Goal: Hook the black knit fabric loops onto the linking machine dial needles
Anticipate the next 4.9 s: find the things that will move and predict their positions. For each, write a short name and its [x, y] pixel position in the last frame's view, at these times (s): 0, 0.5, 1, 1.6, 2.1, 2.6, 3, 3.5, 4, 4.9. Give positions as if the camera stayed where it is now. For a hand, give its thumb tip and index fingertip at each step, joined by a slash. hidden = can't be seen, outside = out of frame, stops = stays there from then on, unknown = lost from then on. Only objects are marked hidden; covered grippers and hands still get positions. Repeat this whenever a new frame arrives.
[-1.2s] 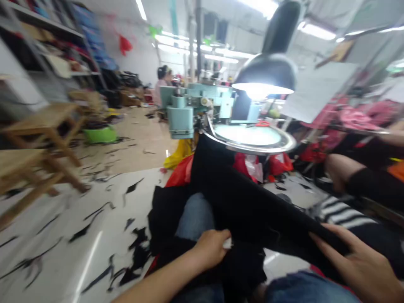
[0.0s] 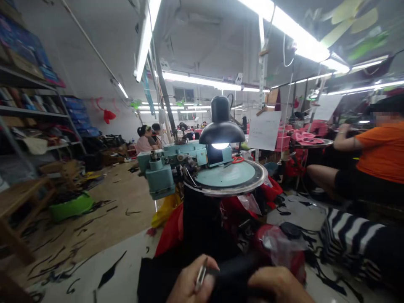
black knit fabric: [218, 257] [226, 235] [221, 222] [213, 220] [211, 221] [209, 223] [209, 224] [211, 226] [211, 225] [217, 219]
white pronged transfer tool: hidden [204, 224] [202, 202] [202, 201] [207, 203] [207, 201] [209, 204] [210, 203] [210, 204] [215, 188]
right hand: [251, 300]/[249, 299] [256, 225]/[254, 223] [235, 206]/[226, 208] [220, 196]/[217, 199] [224, 198]/[223, 199] [222, 198]/[222, 198] [223, 197]/[222, 197] [224, 197]/[223, 198] [225, 197]/[224, 198] [232, 198]/[230, 198]

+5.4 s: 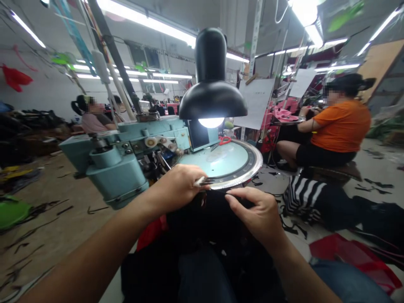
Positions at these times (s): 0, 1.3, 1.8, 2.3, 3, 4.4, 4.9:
black knit fabric: [211, 223] [218, 222] [230, 224] [225, 216] [245, 208] [254, 200] [253, 195]
white pronged transfer tool: [202, 181] [212, 179] [216, 178] [221, 186] [228, 195] [230, 165] [236, 162]
right hand: [229, 197]/[227, 195] [238, 189]/[235, 189] [249, 198]/[250, 201] [261, 196]/[254, 196] [252, 186]/[252, 186] [277, 187]/[269, 191] [262, 172]/[260, 169]

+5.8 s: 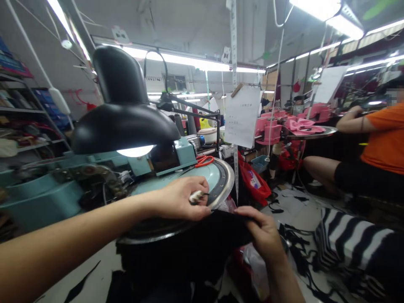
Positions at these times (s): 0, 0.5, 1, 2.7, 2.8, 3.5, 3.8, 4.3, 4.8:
black knit fabric: [199, 252] [207, 240] [215, 230] outside outside outside outside outside outside
white pronged transfer tool: [197, 197] [205, 192] [216, 182] hidden hidden outside outside outside [61, 287]
left hand: [206, 211]/[199, 211] [216, 202]/[206, 203] [226, 189]/[215, 189] unknown
right hand: [240, 216]/[237, 219] [230, 201]/[229, 200] [235, 187]/[234, 186] unknown

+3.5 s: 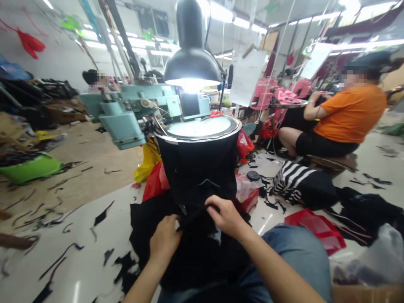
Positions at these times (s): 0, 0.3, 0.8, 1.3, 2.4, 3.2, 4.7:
black knit fabric: [199, 206] [193, 191] [183, 177] [175, 163] [168, 157] [175, 156] [170, 158]
white pronged transfer tool: [177, 224] [158, 218] [160, 178] [159, 154] [160, 151] [164, 150] [156, 152]
left hand: [177, 224]/[177, 219] [167, 213]/[165, 217] [165, 177]/[170, 178] [166, 148]/[169, 150] [165, 146]/[170, 143] [168, 145]/[174, 139] [164, 147]/[169, 145]
right hand: [213, 207]/[209, 206] [219, 207]/[213, 194] [196, 181]/[192, 182] [184, 160]/[177, 152] [182, 147]/[180, 147] [187, 148]/[186, 148] [184, 151]/[179, 149]

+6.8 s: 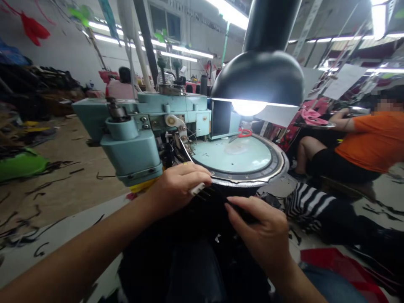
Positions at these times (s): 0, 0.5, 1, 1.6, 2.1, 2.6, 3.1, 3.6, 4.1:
black knit fabric: [211, 223] [211, 222] [213, 220] [219, 222] [224, 223] [224, 211] [229, 219] [230, 213] [224, 212]
white pronged transfer tool: [198, 189] [201, 192] [199, 193] [206, 195] [214, 196] [167, 206] [212, 200] [210, 191] [207, 190]
left hand: [206, 183]/[213, 185] [206, 186]/[213, 183] [206, 186]/[213, 183] [212, 188]/[218, 183] [221, 189]/[224, 184] [195, 203]/[204, 194] [218, 199]/[223, 204] [215, 190]/[219, 202] [211, 188]/[215, 201]
right hand: [231, 204]/[228, 201] [231, 199]/[229, 194] [233, 196]/[231, 195] [238, 194]/[237, 193] [243, 193]/[242, 192] [263, 202]/[257, 198] [240, 195]/[235, 195] [244, 192]/[241, 198] [237, 191]/[235, 195]

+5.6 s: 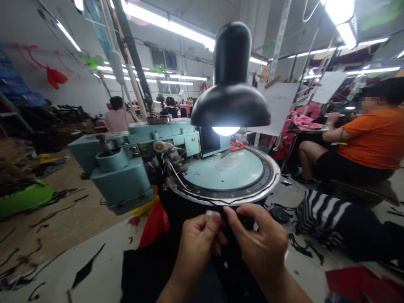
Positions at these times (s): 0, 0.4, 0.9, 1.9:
black knit fabric: [226, 234] [227, 234] [242, 234] [250, 237]
white pronged transfer tool: [210, 215] [208, 212] [220, 213] [225, 215]
left hand: [217, 209]/[223, 223] [218, 210]/[223, 224] [232, 206]/[234, 219] [235, 209]/[239, 223]
right hand: [234, 210]/[238, 215] [238, 221]/[234, 214] [260, 216]/[257, 217] [260, 216]/[256, 210]

